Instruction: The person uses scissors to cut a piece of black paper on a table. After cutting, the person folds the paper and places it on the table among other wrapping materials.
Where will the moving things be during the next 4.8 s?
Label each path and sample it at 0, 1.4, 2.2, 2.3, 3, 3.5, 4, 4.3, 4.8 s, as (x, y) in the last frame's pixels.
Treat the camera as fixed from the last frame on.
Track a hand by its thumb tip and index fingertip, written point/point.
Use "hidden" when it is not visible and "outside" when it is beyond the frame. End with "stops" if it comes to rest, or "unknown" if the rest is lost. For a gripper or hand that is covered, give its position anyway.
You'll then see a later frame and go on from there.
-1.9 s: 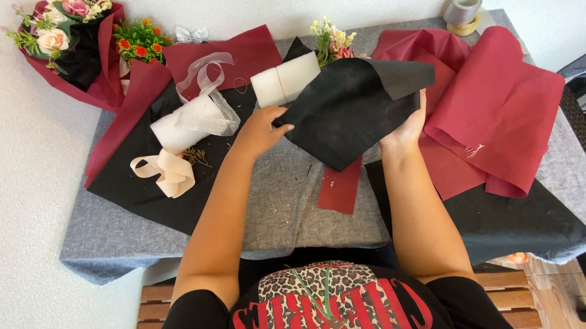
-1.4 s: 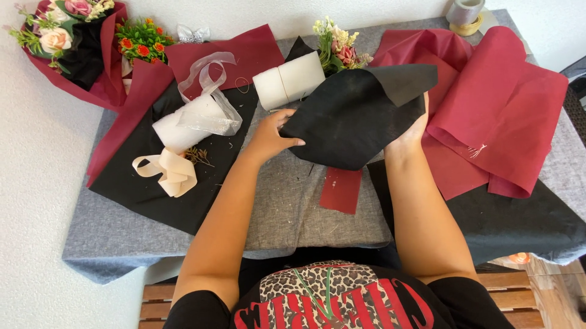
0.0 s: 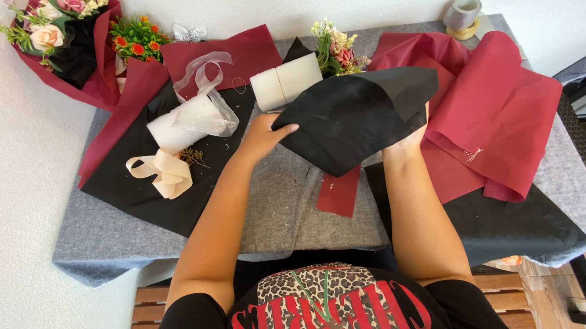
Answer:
black paper sheet: (353, 117) (341, 119) (335, 111) (336, 112) (352, 111) (353, 119) (320, 161) (318, 170) (314, 161)
left hand: (297, 126)/(293, 119) (286, 127)/(280, 121) (248, 107)/(261, 111) (245, 107)/(258, 110) (305, 123)/(291, 83) (314, 102)/(314, 110) (281, 165)/(278, 158) (296, 159)/(269, 130) (280, 132)/(274, 130)
right hand: (397, 92)/(383, 89) (389, 93)/(380, 90) (386, 96)/(380, 92) (387, 95)/(380, 92) (382, 97)/(376, 94) (382, 94)/(379, 90) (356, 95)/(354, 93) (345, 101)/(340, 102) (347, 96)/(353, 87)

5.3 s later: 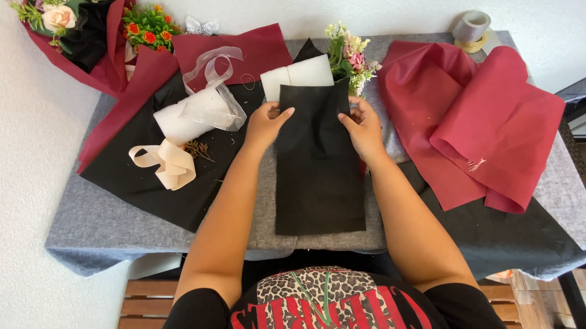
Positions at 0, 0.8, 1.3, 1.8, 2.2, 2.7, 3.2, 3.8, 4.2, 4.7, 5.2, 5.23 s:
black paper sheet: (319, 159) (320, 166) (316, 169) (315, 170) (317, 172) (317, 171) (317, 171) (316, 169) (316, 176) stops
left hand: (291, 109)/(281, 105) (284, 110)/(283, 103) (278, 108)/(281, 98) (269, 99)/(277, 97) (285, 110)/(278, 105) (279, 110)/(289, 99) (289, 116)/(295, 110) (286, 114)/(286, 95) (292, 114)/(291, 98) (303, 126)/(305, 124) (297, 123)/(299, 120) (297, 124)/(299, 118)
right hand: (339, 115)/(342, 99) (357, 113)/(353, 105) (348, 104)/(339, 106) (348, 108)/(335, 108) (338, 114)/(336, 109) (346, 114)/(336, 110) (337, 112)/(330, 108) (339, 111)/(332, 94) (329, 122)/(323, 112) (328, 117)/(326, 99) (328, 120)/(323, 116) (330, 119)/(324, 114)

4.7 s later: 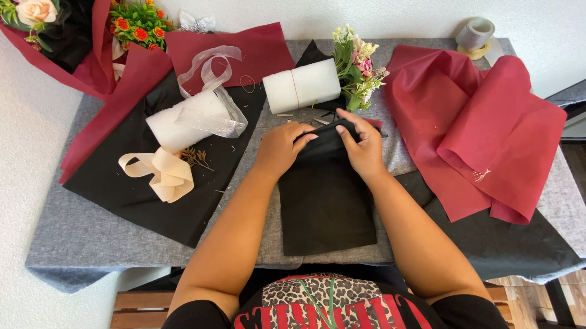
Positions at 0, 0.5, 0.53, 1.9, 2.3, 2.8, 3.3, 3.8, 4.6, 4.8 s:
black paper sheet: (327, 189) (327, 188) (327, 188) (327, 177) stops
left hand: (314, 136)/(315, 132) (307, 132)/(309, 128) (308, 133)/(310, 127) (293, 117)/(291, 103) (290, 116)/(284, 99) (304, 120)/(301, 114) (300, 118)/(299, 113) (288, 118)/(278, 112) (292, 116)/(286, 102) (293, 117)/(289, 106)
right hand: (340, 126)/(339, 108) (339, 129)/(334, 124) (340, 128)/(336, 123) (354, 119)/(356, 105) (359, 118)/(367, 101) (350, 122)/(354, 113) (350, 123)/(358, 106) (355, 116)/(357, 123) (349, 117)/(352, 108) (350, 120)/(353, 111)

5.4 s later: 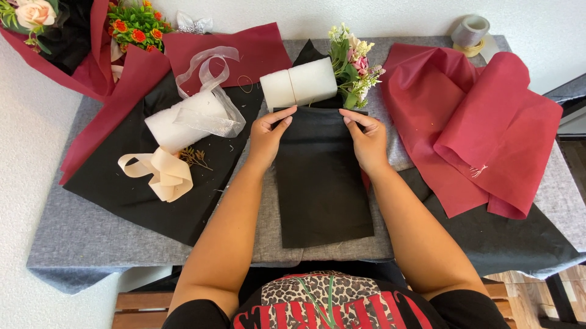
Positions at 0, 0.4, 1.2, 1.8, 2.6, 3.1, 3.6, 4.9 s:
left hand: (291, 118)/(294, 107) (293, 119)/(294, 106) (292, 119)/(291, 106) (307, 124)/(302, 110) (287, 117)/(283, 110) (292, 117)/(292, 113) (290, 118)/(290, 107) (312, 129)/(311, 106)
right hand: (344, 118)/(341, 109) (350, 114)/(355, 100) (351, 115)/(354, 104) (340, 122)/(335, 118) (356, 113)/(353, 105) (355, 113)/(352, 106) (352, 119)/(351, 105) (333, 126)/(329, 116)

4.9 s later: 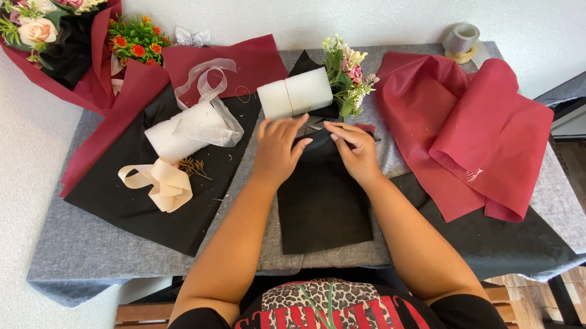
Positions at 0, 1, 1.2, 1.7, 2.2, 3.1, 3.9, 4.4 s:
black paper sheet: (324, 192) (322, 200) (322, 198) (321, 185) (320, 185) (315, 175) stops
left hand: (309, 138)/(307, 115) (311, 148)/(313, 149) (308, 145)/(307, 144) (285, 125)/(283, 113) (277, 123)/(282, 114) (266, 120)/(263, 122) (282, 125)/(284, 117) (279, 125)/(282, 112)
right hand: (329, 134)/(325, 124) (318, 149)/(316, 144) (327, 145)/(325, 142) (342, 128)/(344, 111) (343, 129)/(338, 122) (350, 126)/(349, 114) (346, 125)/(344, 114) (346, 124)/(347, 110)

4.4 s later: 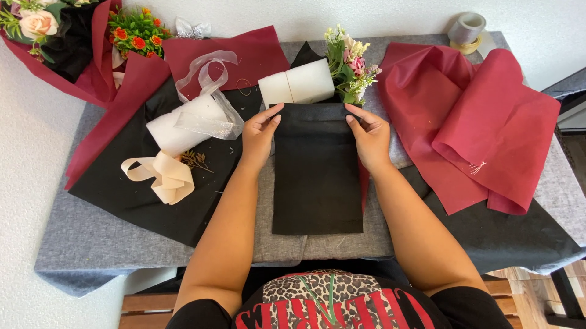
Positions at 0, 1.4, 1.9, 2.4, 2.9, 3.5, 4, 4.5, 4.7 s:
left hand: (279, 117)/(282, 103) (286, 117)/(284, 106) (286, 118)/(287, 112) (287, 123)/(281, 103) (287, 124)/(283, 108) (286, 128)/(285, 112) (286, 125)/(286, 112) (283, 123)/(285, 114) (282, 122)/(286, 116)
right hand: (346, 116)/(348, 101) (351, 116)/(351, 104) (351, 113)/(350, 102) (344, 124)/(349, 103) (348, 123)/(349, 107) (347, 123)/(348, 109) (348, 124)/(348, 110) (347, 122)/(343, 113) (346, 121)/(343, 113)

